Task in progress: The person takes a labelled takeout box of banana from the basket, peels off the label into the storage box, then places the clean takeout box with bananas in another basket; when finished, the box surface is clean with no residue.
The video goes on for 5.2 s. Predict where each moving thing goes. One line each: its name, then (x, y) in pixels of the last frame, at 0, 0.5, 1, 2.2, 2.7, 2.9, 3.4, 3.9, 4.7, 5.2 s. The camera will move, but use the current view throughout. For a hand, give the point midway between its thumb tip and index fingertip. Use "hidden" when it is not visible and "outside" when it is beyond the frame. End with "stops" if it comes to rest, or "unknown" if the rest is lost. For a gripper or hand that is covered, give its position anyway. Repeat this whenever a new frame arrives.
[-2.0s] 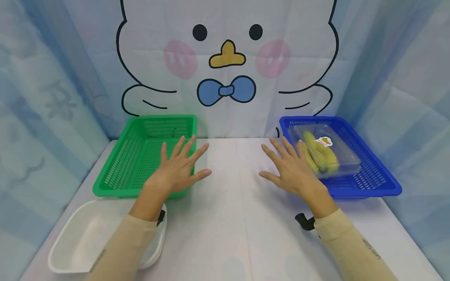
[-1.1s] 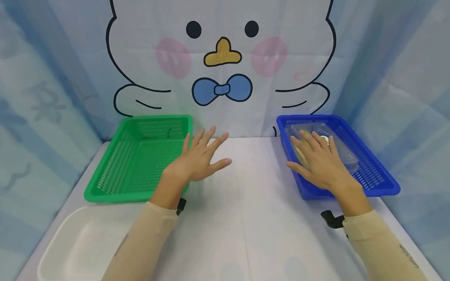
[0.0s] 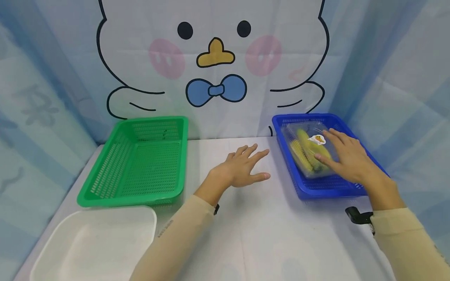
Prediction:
clear plastic box of bananas: (316, 148) (316, 148) (316, 148) (317, 149) (316, 149) (316, 149) (317, 149) (322, 146) (327, 145) (327, 136)
white banana sticker label: (318, 140) (318, 140) (318, 140) (317, 139) (316, 140) (316, 140) (317, 139) (320, 135) (325, 134) (326, 123)
left hand: (270, 162) (282, 164) (293, 166) (299, 168) (299, 169) (299, 169) (299, 168) (298, 168) (290, 169) (273, 165)
right hand: (319, 144) (326, 139) (330, 134) (329, 139) (332, 143) (332, 144) (336, 142) (340, 138) (348, 135) (352, 126)

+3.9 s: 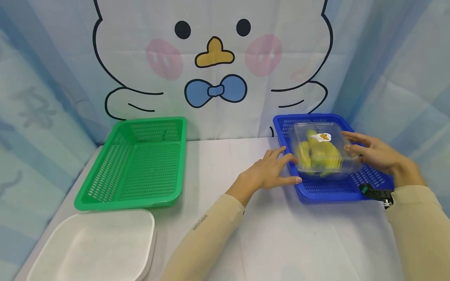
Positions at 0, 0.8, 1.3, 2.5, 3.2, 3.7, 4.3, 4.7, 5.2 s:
clear plastic box of bananas: (324, 148) (329, 147) (330, 138) (280, 154) (247, 182) (237, 197) (235, 210) (231, 209) (228, 208)
white banana sticker label: (322, 137) (327, 136) (328, 126) (278, 137) (243, 165) (232, 181) (228, 197) stops
left hand: (300, 171) (290, 172) (274, 168) (225, 153) (206, 166) (200, 180) (203, 195) (203, 205) (203, 208)
right hand: (343, 140) (351, 137) (355, 128) (306, 133) (270, 155) (256, 167) (247, 176) (244, 176) (239, 176)

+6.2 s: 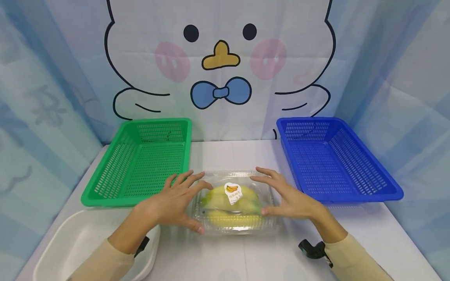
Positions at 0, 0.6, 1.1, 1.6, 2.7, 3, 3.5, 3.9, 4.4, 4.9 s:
white banana sticker label: (233, 193) (232, 192) (232, 192) (232, 192) (235, 194) (237, 192) (236, 188) (230, 182) (228, 177) (210, 171)
left hand: (210, 208) (210, 206) (211, 204) (220, 196) (238, 201) (237, 196) (236, 192) (232, 185) (223, 181) (207, 181)
right hand: (256, 194) (259, 203) stops

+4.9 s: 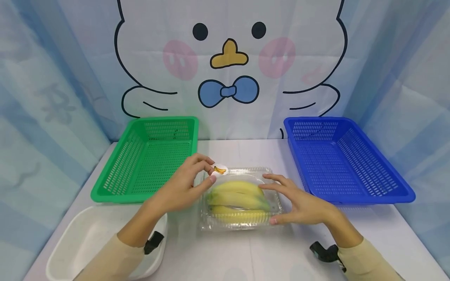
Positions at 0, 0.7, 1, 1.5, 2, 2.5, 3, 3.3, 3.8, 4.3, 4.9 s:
white banana sticker label: (219, 170) (189, 179) (174, 186) (143, 198) (125, 210) (110, 221) (112, 227) (115, 230) (114, 234) stops
left hand: (216, 180) (184, 188) (168, 195) (140, 204) (122, 216) (113, 224) (115, 228) (117, 231) (117, 233) (117, 239) (120, 241)
right hand: (265, 203) (258, 198) (250, 195) (224, 197) (192, 212) (157, 235) (148, 227) (145, 232) stops

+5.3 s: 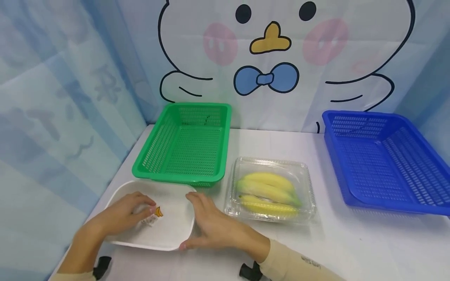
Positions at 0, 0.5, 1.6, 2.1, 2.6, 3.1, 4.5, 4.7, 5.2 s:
left hand: (158, 207) (159, 193) (191, 176) (216, 174) (236, 176) (247, 187) (248, 192) (249, 194) (254, 188)
right hand: (185, 218) (192, 217) (259, 188) (284, 181) (298, 180) (305, 180) (305, 195) (304, 195) (311, 190)

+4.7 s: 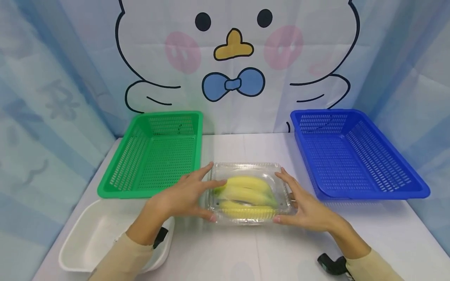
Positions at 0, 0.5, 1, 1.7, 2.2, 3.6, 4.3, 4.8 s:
clear plastic box of bananas: (248, 194) (251, 191) (255, 179) (235, 154) (216, 143) (159, 136) (158, 143) (158, 147)
left hand: (223, 200) (226, 193) (228, 182) (207, 160) (185, 152) (126, 138) (130, 142) (131, 147)
right hand: (276, 194) (282, 189) (289, 182) (274, 161) (252, 147) (188, 138) (183, 141) (181, 143)

